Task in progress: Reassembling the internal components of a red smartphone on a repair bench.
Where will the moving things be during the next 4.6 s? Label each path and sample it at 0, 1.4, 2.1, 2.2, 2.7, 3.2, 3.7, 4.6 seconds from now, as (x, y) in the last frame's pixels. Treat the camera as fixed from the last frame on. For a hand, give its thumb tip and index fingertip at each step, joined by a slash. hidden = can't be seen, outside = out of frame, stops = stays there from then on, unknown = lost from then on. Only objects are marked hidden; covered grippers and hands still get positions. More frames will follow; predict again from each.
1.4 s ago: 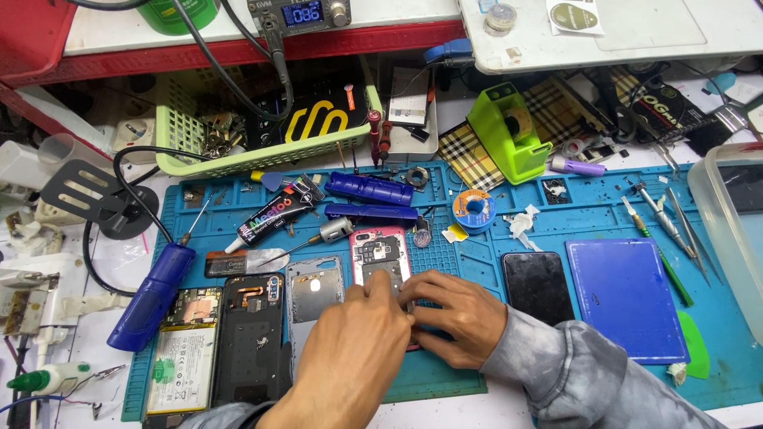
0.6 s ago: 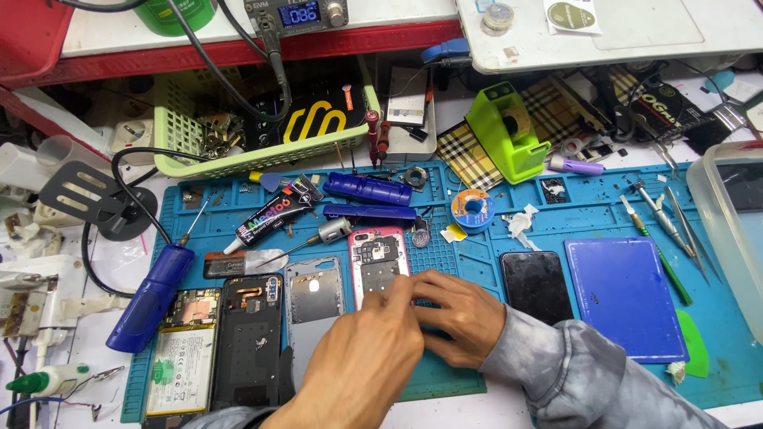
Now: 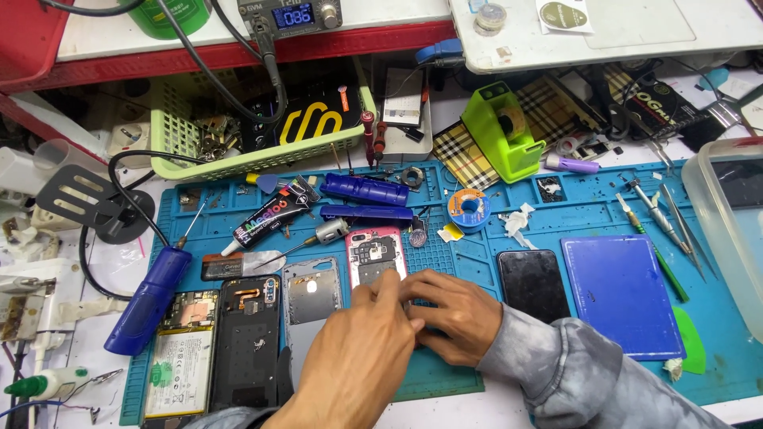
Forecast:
left hand: (419, 324)/(384, 311) (385, 334)/(391, 318) (412, 328)/(384, 329) (385, 330)/(384, 324) (388, 334)/(394, 314) (386, 333)/(393, 315) (379, 333)/(385, 314) (404, 337)/(376, 339)
right hand: (409, 320)/(413, 324) (406, 321)/(398, 319) (410, 318)/(411, 323) (409, 318)/(407, 321) (410, 317)/(396, 315) (408, 319)/(400, 318) (406, 319)/(396, 317) (406, 321)/(408, 325)

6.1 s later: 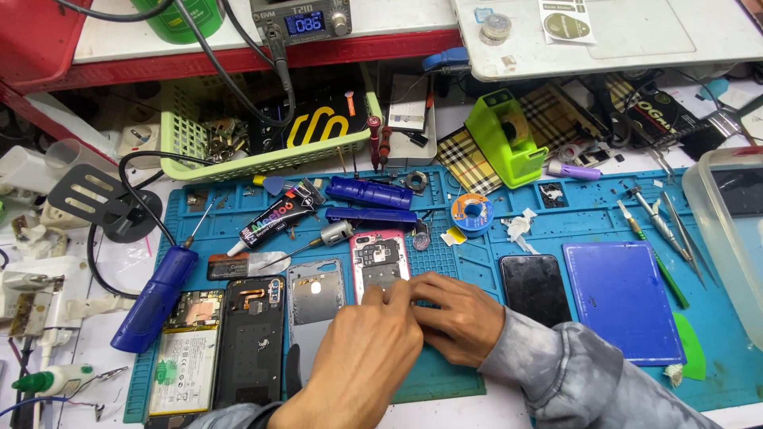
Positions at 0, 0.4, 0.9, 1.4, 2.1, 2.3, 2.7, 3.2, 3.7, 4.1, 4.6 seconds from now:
red smartphone with exposed internals: (383, 288) (383, 288) (383, 288) (383, 295) (388, 309) (391, 314) stops
left hand: (382, 334)/(388, 329) (381, 307)/(367, 293) (370, 237)/(348, 251) (380, 248)/(368, 249) (396, 246)/(378, 258) (398, 249)/(377, 261) (391, 262)/(358, 277) (390, 283)/(366, 286) (389, 284)/(358, 285) (385, 287)/(360, 285) (399, 291)/(371, 286)
right hand: (413, 317)/(406, 320) (405, 321)/(397, 317) (402, 323)/(397, 315) (398, 347)/(395, 324) (402, 377)/(409, 351) (407, 382)/(417, 356) (412, 297)/(432, 305) (411, 298)/(417, 286) (416, 294)/(415, 289) stops

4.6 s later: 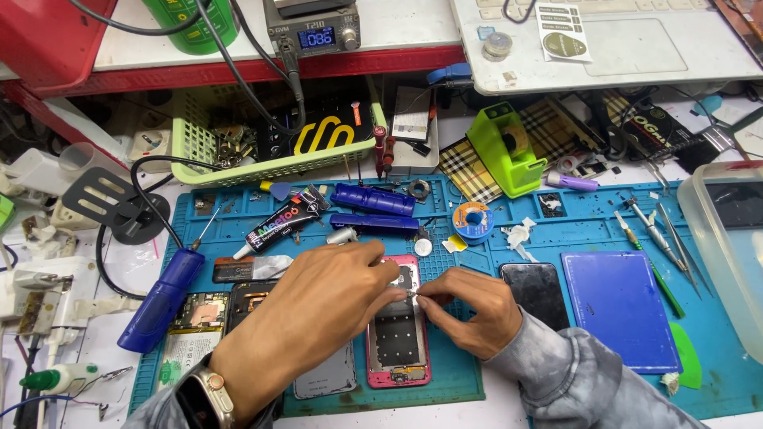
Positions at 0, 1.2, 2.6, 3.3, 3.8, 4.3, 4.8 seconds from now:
left hand: (403, 294)/(375, 289) (393, 304)/(390, 293) (407, 357)/(402, 370) (451, 370)/(413, 333) (449, 356)/(415, 346) (442, 352)/(414, 343) (447, 355)/(407, 341)

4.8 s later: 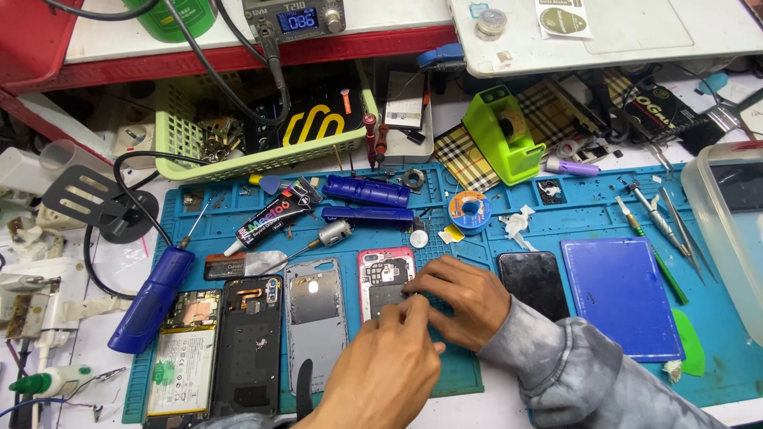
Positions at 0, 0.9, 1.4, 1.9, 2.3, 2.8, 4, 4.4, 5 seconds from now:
left hand: (443, 348)/(403, 335) (433, 349)/(430, 320) (441, 351)/(434, 349) (448, 358)/(431, 371) (436, 348)/(423, 362) (425, 340)/(418, 338) (368, 343)/(391, 324) (358, 327)/(377, 312) (348, 331)/(372, 309)
right hand: (415, 297)/(407, 290) (409, 298)/(408, 291) (409, 298)/(407, 291) (409, 300)/(406, 292) (408, 298)/(407, 291) (411, 301)/(408, 292) (406, 305)/(409, 303) (398, 332)/(405, 318) (407, 322)/(405, 317)

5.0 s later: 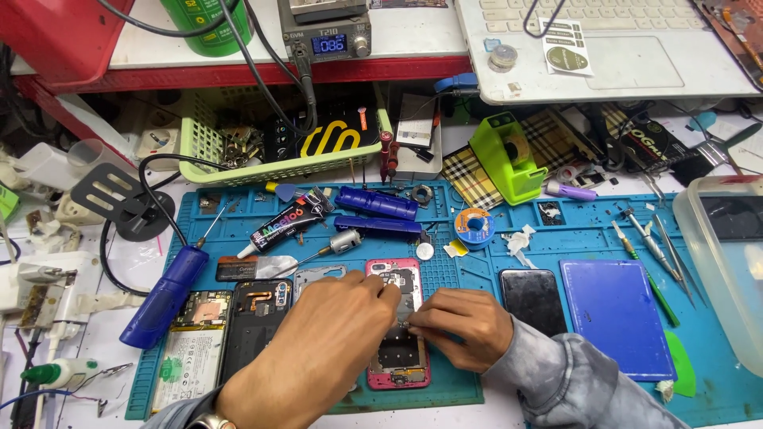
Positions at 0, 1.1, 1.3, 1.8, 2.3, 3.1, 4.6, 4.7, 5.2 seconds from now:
left hand: (355, 336)/(379, 314) (344, 335)/(379, 310) (344, 333)/(377, 311) (350, 335)/(379, 312) (350, 327)/(379, 310) (343, 324)/(373, 305) (333, 278)/(356, 271) (328, 276)/(352, 266) (326, 279)/(354, 261)
right hand: (413, 328)/(412, 323) (411, 323)/(411, 319) (411, 322)/(412, 318) (412, 321)/(412, 317) (415, 317)/(415, 317) (416, 314)/(414, 312) (419, 298)/(412, 277) (417, 298)/(413, 285) (413, 304)/(409, 290)

